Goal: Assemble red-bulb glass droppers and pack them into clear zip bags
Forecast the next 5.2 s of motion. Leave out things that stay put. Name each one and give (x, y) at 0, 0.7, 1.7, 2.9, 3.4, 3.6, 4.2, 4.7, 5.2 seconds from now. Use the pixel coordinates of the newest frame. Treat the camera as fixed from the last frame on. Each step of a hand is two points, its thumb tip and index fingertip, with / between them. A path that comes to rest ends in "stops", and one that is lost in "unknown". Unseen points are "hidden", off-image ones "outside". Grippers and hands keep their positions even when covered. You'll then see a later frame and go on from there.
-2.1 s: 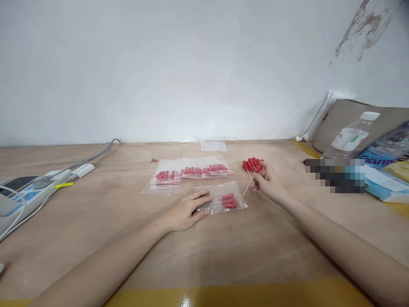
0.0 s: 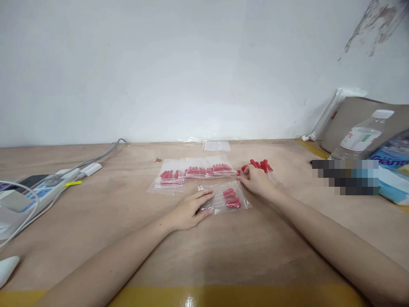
clear zip bag of red-bulb droppers: (225, 198) (224, 198) (224, 197) (224, 197) (223, 197) (225, 196) (225, 197) (237, 156) (221, 166)
red-bulb glass dropper: (247, 172) (251, 178) (250, 179) (225, 191) hidden hidden hidden hidden hidden
left hand: (211, 212)/(217, 195) (212, 211)/(216, 195) (211, 211)/(217, 195) (211, 210)/(217, 191) (212, 211)/(217, 192) (211, 211)/(218, 195) (211, 213)/(220, 197) (158, 170)/(156, 169) (157, 184)/(154, 182)
right hand: (239, 177)/(244, 175) (248, 167)/(248, 162) (259, 171)/(263, 170) (232, 186)/(236, 184) (229, 187)/(229, 189) (235, 182)/(235, 185) (233, 187)/(235, 189) (252, 154)/(251, 154) (236, 175)/(240, 178)

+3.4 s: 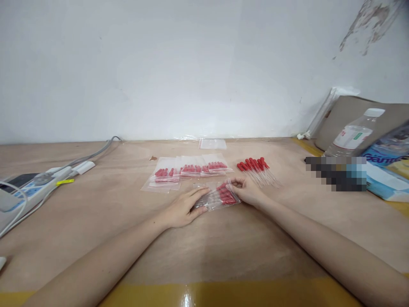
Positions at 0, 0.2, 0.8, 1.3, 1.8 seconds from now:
clear zip bag of red-bulb droppers: (219, 195) (221, 194) (221, 195) (232, 154) (217, 164)
left hand: (207, 208)/(212, 190) (206, 209)/(213, 193) (206, 211)/(215, 195) (153, 169)/(151, 167) (152, 182)/(149, 181)
right hand: (225, 185)/(224, 187) (230, 180)/(230, 183) (228, 185)/(230, 187) (247, 152)/(246, 152) (231, 173)/(235, 176)

